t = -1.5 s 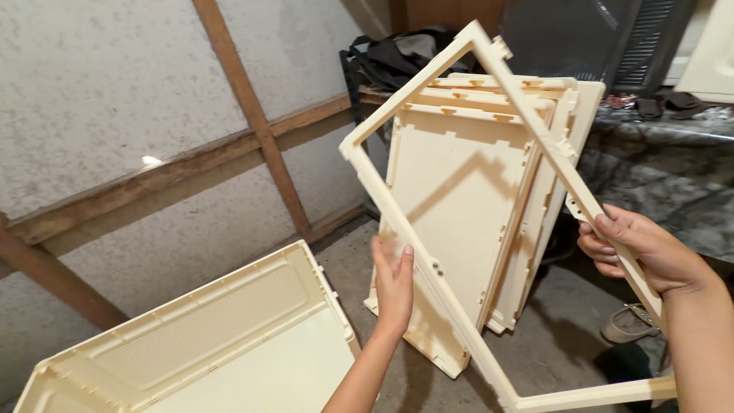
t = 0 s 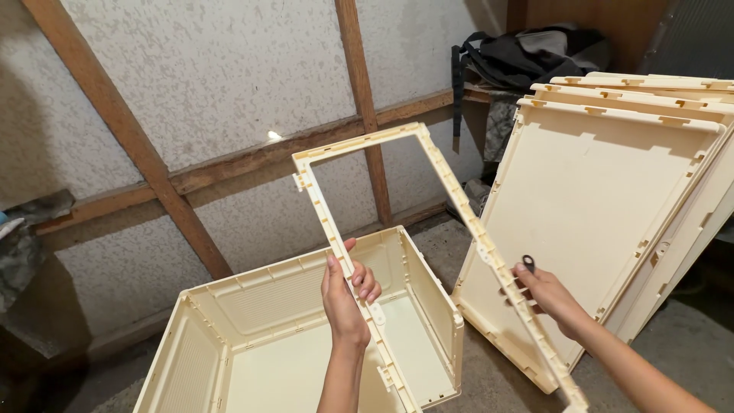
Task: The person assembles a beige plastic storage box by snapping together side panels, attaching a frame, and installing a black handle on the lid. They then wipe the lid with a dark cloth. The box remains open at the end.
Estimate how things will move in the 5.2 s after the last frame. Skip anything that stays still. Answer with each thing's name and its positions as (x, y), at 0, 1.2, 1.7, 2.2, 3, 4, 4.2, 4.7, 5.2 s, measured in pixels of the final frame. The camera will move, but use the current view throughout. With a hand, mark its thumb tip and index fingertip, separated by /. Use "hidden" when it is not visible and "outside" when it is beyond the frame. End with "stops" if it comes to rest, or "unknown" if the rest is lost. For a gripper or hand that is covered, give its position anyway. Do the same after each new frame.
beige rectangular plastic frame: (430, 275) (387, 349) (419, 353) (410, 356) (399, 369) (423, 375) (431, 366) (520, 356) (702, 342)
small dark plastic piece with ring end: (529, 266) (490, 255) (471, 290) (472, 298) (462, 310) (465, 311) (474, 303) (549, 280) hidden
left hand: (329, 260)/(355, 245) (404, 272)/(424, 270) (416, 280)/(447, 272) (421, 275)/(450, 263) (416, 284)/(444, 273) (409, 303)/(447, 286) (414, 306)/(456, 286) (518, 322)/(535, 324) outside
right hand: (517, 267)/(507, 287) (484, 258)/(490, 272) (463, 292)/(479, 300) (470, 296)/(476, 307) (455, 312)/(470, 320) (458, 313)/(470, 321) (467, 303)/(477, 314) (543, 281)/(563, 294) outside

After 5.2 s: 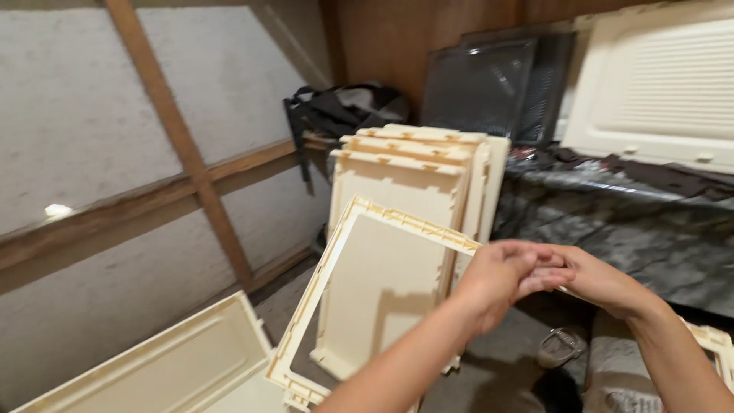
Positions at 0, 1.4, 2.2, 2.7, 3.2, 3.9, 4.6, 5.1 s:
beige rectangular plastic frame: (482, 338) (465, 312) (407, 360) (299, 405) outside outside outside outside
small dark plastic piece with ring end: hidden (558, 280) (469, 293) (358, 340) (285, 376) (258, 384) (248, 394) (280, 376)
left hand: (528, 257)/(543, 257) (560, 180)/(552, 146) (376, 305)/(389, 308) (291, 338)/(330, 316) (205, 376)/(241, 364) (179, 388)/(220, 363) (166, 400)/(215, 363) (227, 383)/(266, 358)
right hand: (535, 275)/(517, 260) (557, 278)/(565, 295) (463, 295)/(481, 308) (353, 336)/(370, 352) (276, 381)/(296, 386) (247, 390)/(269, 392) (241, 400)/(264, 390) (275, 384)/(281, 370)

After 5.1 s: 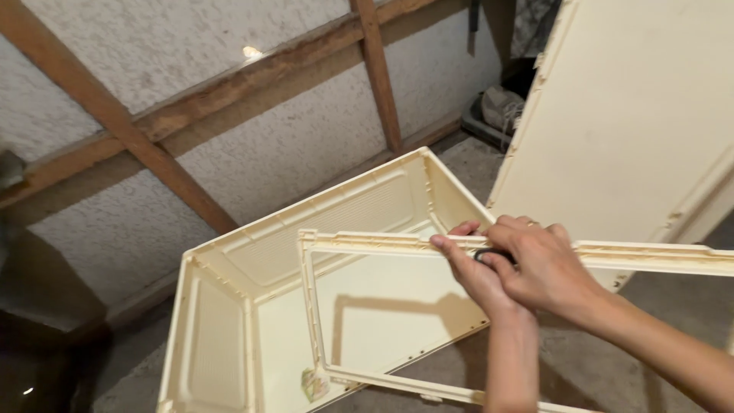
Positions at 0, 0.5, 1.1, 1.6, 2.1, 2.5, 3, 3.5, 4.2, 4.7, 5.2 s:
beige rectangular plastic frame: (505, 327) (439, 316) (396, 315) (404, 324) (547, 347) (571, 289) (717, 225) outside outside outside outside
small dark plastic piece with ring end: (491, 256) (508, 256) (490, 256) (496, 261) (497, 266) (626, 211) outside outside outside outside outside
left hand: (434, 248)/(474, 234) (454, 245)/(491, 224) (443, 244)/(477, 225) (444, 247)/(474, 235) (439, 277)/(478, 251) (543, 253)/(544, 236) outside outside outside outside outside
right hand: (487, 262)/(489, 250) (511, 251)/(518, 271) (492, 253)/(516, 266) (482, 266)/(507, 270) (490, 269)/(485, 254) (606, 211)/(630, 227) outside outside outside outside outside

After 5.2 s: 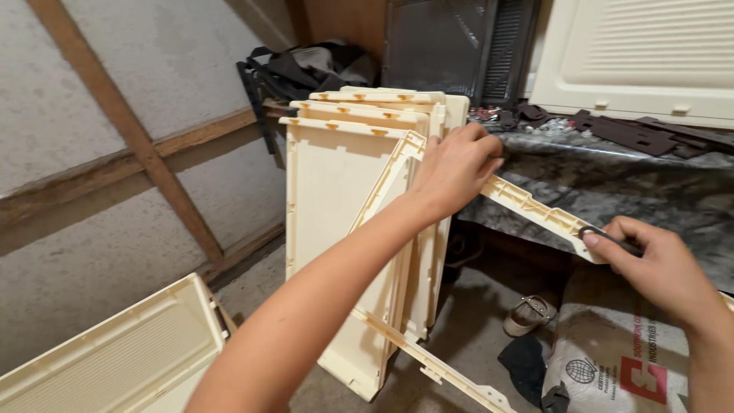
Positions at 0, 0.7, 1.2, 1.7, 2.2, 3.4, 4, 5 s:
beige rectangular plastic frame: (516, 298) (425, 264) (308, 271) (344, 267) (380, 260) stops
small dark plastic piece with ring end: (607, 240) (492, 233) (399, 282) (396, 285) (397, 296) (268, 317) (235, 275) (243, 276)
beige folding storage box: (120, 356) (120, 356) (120, 356) (120, 356) (120, 356) outside outside outside
left hand: (495, 164)/(492, 156) (255, 200)/(218, 177) (218, 176)/(240, 198) (361, 209)/(352, 210) (395, 250)/(384, 220) (259, 326)/(244, 319) (187, 289)/(189, 277) (174, 331)/(186, 294)
right hand: (588, 241)/(610, 256) (492, 236)/(498, 252) (393, 276)/(397, 293) (388, 289)/(392, 294) (375, 299)/(390, 287) (254, 326)/(266, 318) (233, 288)/(250, 280) (243, 290)/(254, 274)

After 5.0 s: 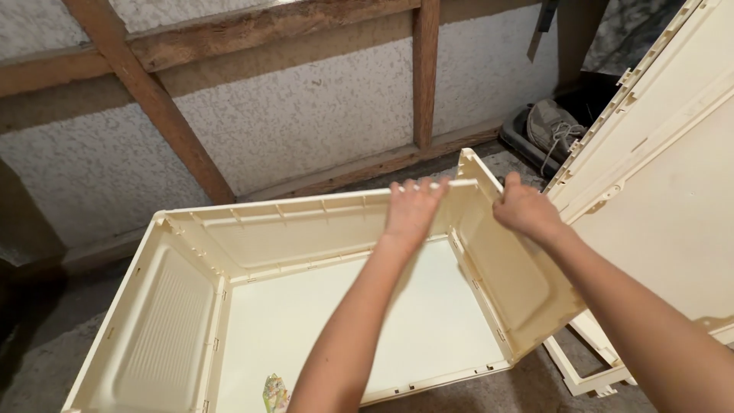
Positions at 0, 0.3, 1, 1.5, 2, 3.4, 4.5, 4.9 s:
small dark plastic piece with ring end: (502, 184) (451, 197) (302, 236) (224, 216) (241, 291) (308, 341) (372, 336) (366, 351)
beige folding storage box: (333, 293) (313, 297) (292, 313) (233, 337) (220, 398) outside (329, 375) (329, 375)
beige side panel with black handle: (155, 321) (155, 321) (187, 319) (180, 317) (174, 326) (176, 327) (278, 338) (275, 342)
left hand: (421, 210)/(448, 176) (382, 200)/(389, 164) (171, 235)/(158, 217) (152, 246)/(152, 233) (155, 242)/(138, 212) (77, 406)/(68, 388) (253, 377)/(245, 353) (193, 407)/(194, 381)
right hand: (500, 199)/(514, 186) (501, 195)/(516, 177) (301, 235)/(300, 227) (224, 214)/(220, 200) (237, 283)/(239, 274) (318, 335)/(300, 315) (349, 341)/(344, 361) (337, 356)/(333, 352)

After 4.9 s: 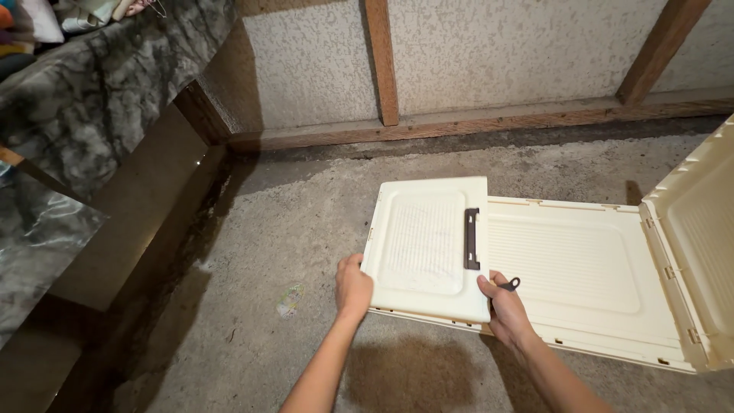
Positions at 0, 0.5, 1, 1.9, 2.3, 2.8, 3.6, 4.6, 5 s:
small dark plastic piece with ring end: (510, 285) (496, 267) (513, 279) (507, 281) (518, 249) outside hidden outside outside
beige side panel with black handle: (428, 249) (424, 238) (431, 248) (424, 243) (423, 204) (628, 270) outside outside outside
left hand: (360, 273)/(361, 256) (351, 278)/(361, 274) (361, 275)/(363, 265) (350, 274)/(357, 265) (350, 259)/(355, 253) (526, 180)/(536, 149) outside outside outside
right hand: (481, 279)/(475, 275) (474, 265)/(476, 265) (488, 275)/(489, 276) (479, 270)/(473, 269) (486, 237)/(478, 234) outside/(715, 234) unknown

